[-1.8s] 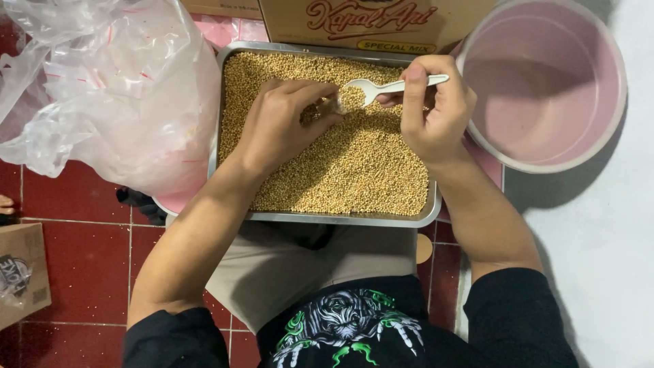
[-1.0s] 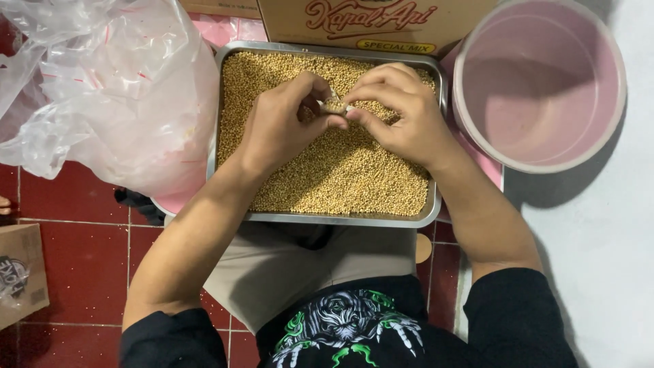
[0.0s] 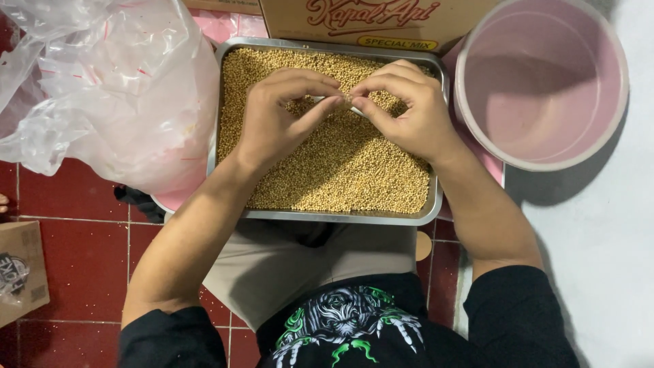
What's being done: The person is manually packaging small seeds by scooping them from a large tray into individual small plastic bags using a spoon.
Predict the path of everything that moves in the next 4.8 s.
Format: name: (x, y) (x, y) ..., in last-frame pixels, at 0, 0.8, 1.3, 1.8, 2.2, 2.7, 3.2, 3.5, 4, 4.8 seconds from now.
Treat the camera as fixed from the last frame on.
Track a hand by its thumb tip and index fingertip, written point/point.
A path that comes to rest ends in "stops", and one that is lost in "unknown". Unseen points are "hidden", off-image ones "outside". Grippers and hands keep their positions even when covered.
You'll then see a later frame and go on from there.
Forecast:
small clear zip bag: (346, 100) (347, 99) (356, 100) (360, 107) (361, 109) (365, 103) (350, 99) (347, 101) (347, 99) (349, 107)
left hand: (338, 106)/(337, 95) (340, 109)/(341, 96) (340, 106)/(334, 82) (329, 91)/(328, 83) (330, 93)/(329, 85) (330, 93)/(328, 87) (333, 94)/(332, 75) (335, 103)/(338, 90) (337, 103)/(338, 90) (344, 110)/(336, 106)
right hand: (355, 105)/(355, 93) (353, 107)/(353, 94) (368, 101)/(361, 91) (354, 119)/(352, 100) (350, 122)/(357, 110) (366, 112)/(346, 83) (362, 99)/(365, 85) (354, 108)/(362, 97) (359, 102)/(354, 89) (359, 113)/(355, 106)

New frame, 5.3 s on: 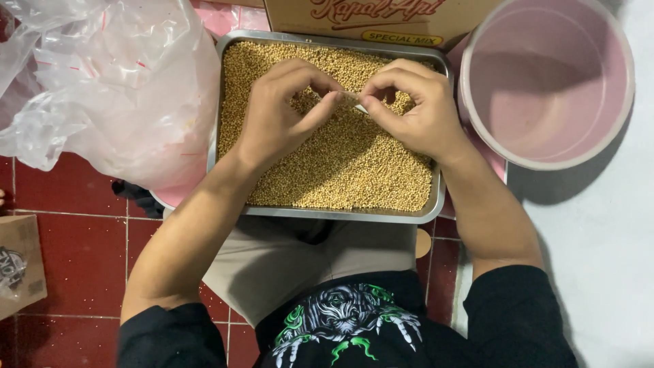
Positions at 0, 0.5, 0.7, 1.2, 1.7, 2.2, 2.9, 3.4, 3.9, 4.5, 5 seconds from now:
white plastic spoon: (359, 106) (359, 106) (359, 106) (359, 106) (359, 106) (350, 115) (350, 113) (354, 105) (364, 94) (388, 82) (381, 92)
small clear zip bag: (352, 98) (351, 107) (348, 111) (467, 65) hidden hidden (471, 77) stops
small clear zip bag: hidden hidden hidden hidden hidden hidden (98, 33) (61, 14) (302, 102) (332, 99) (328, 85)
left hand: (340, 99)/(337, 94) (348, 116)/(338, 114) (351, 122)/(350, 101) (346, 103)/(349, 81) (318, 108)/(318, 88) (118, 90)/(141, 56) (119, 38)/(84, 34) (77, 18)/(30, 23) (279, 97)/(303, 69) (331, 101)/(325, 53) (334, 89)/(326, 84)
right hand: (366, 103)/(364, 96) (361, 111)/(359, 105) (356, 115)/(359, 109) (494, 55)/(497, 47) (486, 49)/(493, 41) (367, 111)/(363, 99) (365, 106)/(363, 96) (362, 114)/(364, 91) (369, 93)/(366, 81) (387, 60)/(387, 60) (384, 71)/(378, 75)

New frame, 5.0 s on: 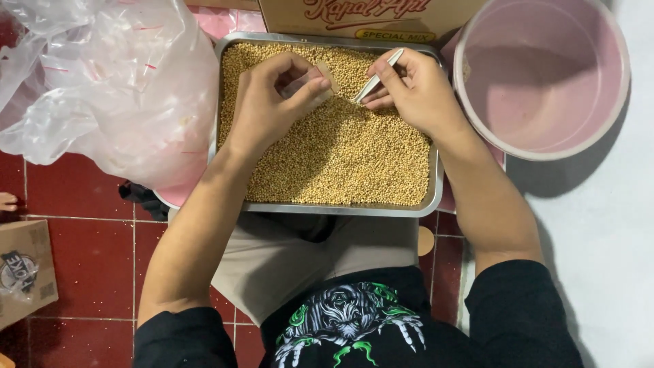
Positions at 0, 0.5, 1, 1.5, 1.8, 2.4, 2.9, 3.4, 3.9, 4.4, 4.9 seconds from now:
white plastic spoon: (370, 85) (378, 70) (386, 62) (385, 72) (376, 88) (366, 92) (367, 80) (406, 66) (405, 66) (355, 98) (355, 98)
small clear zip bag: (322, 82) (308, 89) (320, 83) (329, 91) (328, 91) (324, 87) (326, 82) (332, 92) (333, 89) (338, 84) (345, 89)
left hand: (328, 86)/(320, 81) (312, 73)/(300, 37) (322, 88)/(325, 61) (339, 108)/(333, 72) (350, 108)/(333, 70) (344, 103)/(329, 65) (343, 100)/(332, 63) (343, 107)/(339, 73) (349, 107)/(340, 70) (331, 78)/(326, 64) (348, 108)/(346, 81)
right hand: (378, 67)/(372, 72) (401, 43)/(392, 50) (408, 38)/(401, 41) (395, 55)/(394, 60) (383, 80)/(387, 78) (368, 94)/(374, 89) (374, 64)/(372, 67) (429, 45)/(423, 46) (427, 45)/(422, 49) (359, 87)/(359, 75) (365, 87)/(367, 82)

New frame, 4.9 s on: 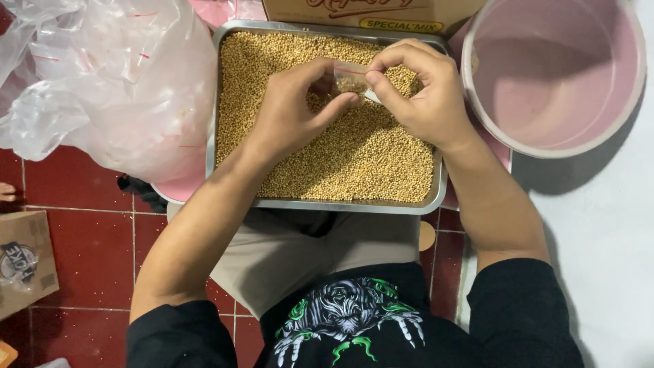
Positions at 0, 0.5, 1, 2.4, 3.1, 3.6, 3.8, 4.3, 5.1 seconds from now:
white plastic spoon: (369, 95) (369, 95) (369, 95) (356, 92) (352, 91) (351, 93) (350, 94) (352, 89) (384, 63)
small clear zip bag: (350, 80) (354, 85) (354, 91) (484, 90) stops
left hand: (354, 101)/(353, 72) (348, 89)/(347, 86) (351, 100)/(348, 92) (96, 53)/(99, 33) (74, 36)/(50, 10) (159, 106)/(128, 34) (137, 79)/(133, 54) (53, 12)/outside (325, 60)/(323, 52)
right hand: (373, 78)/(374, 74) (363, 92)/(361, 82) (362, 92)/(363, 78) (377, 93)/(376, 79) (370, 97)/(369, 80) (369, 92)/(366, 84) (368, 93)/(365, 85) (370, 90)/(364, 78) (388, 52)/(388, 49)

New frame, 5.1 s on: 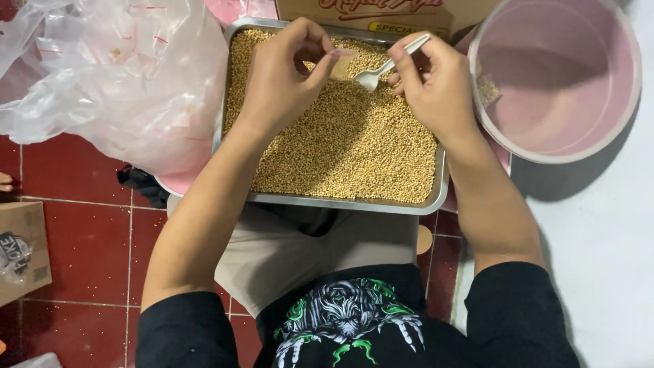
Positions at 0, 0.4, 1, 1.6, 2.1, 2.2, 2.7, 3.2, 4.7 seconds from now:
white plastic spoon: (390, 63) (389, 68) (415, 56) (399, 73) (404, 58) (397, 59) (373, 96) stops
small clear zip bag: (342, 62) (339, 58) (341, 73) (348, 82) (339, 74) (338, 75) (354, 82) (358, 78) (367, 79)
left hand: (331, 59)/(330, 51) (332, 58)/(334, 52) (339, 70)/(344, 59) (358, 91)/(349, 64) (360, 83)/(345, 53) (352, 77)/(343, 63) (352, 70)/(351, 40) (362, 94)/(353, 80) (365, 92)/(362, 59)
right hand: (393, 54)/(393, 50) (398, 50)/(395, 51) (436, 33)/(434, 36) (408, 60)/(410, 62) (416, 45)/(413, 43) (405, 47)/(403, 48) (364, 84)/(371, 66) (377, 71)/(383, 69) (377, 90)/(381, 62)

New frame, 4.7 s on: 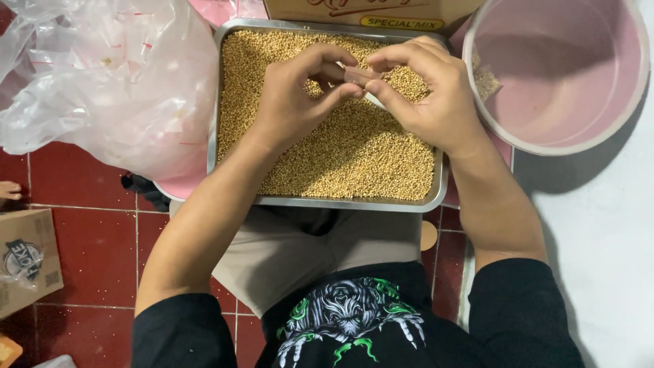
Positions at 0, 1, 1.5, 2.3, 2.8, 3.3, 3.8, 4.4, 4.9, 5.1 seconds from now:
white plastic spoon: (370, 97) (370, 97) (357, 91) (355, 80) (389, 59) (376, 81) (390, 67) (405, 62) (397, 72) (396, 77)
small clear zip bag: (360, 78) (508, 99) stops
small clear zip bag: hidden hidden hidden (36, 30) (311, 81) (324, 68) (325, 69) (332, 86) stops
left hand: (358, 90)/(353, 57) (18, 28)/(42, 13) (149, 83)/(147, 51) (11, 20)/outside (310, 85)/(305, 79) (316, 68)/(309, 63) (325, 70)/(325, 65) (334, 89)/(334, 71) (339, 99)/(337, 71) (335, 90)/(337, 72)
right hand: (370, 88)/(372, 59) (407, 80)/(406, 67) (373, 97)/(372, 84) (368, 84)/(364, 72) (396, 38)/(392, 39) (381, 66)/(377, 70) (409, 39)/(402, 45) (418, 39)/(418, 42) (410, 54)/(412, 56) (409, 59)/(412, 60)

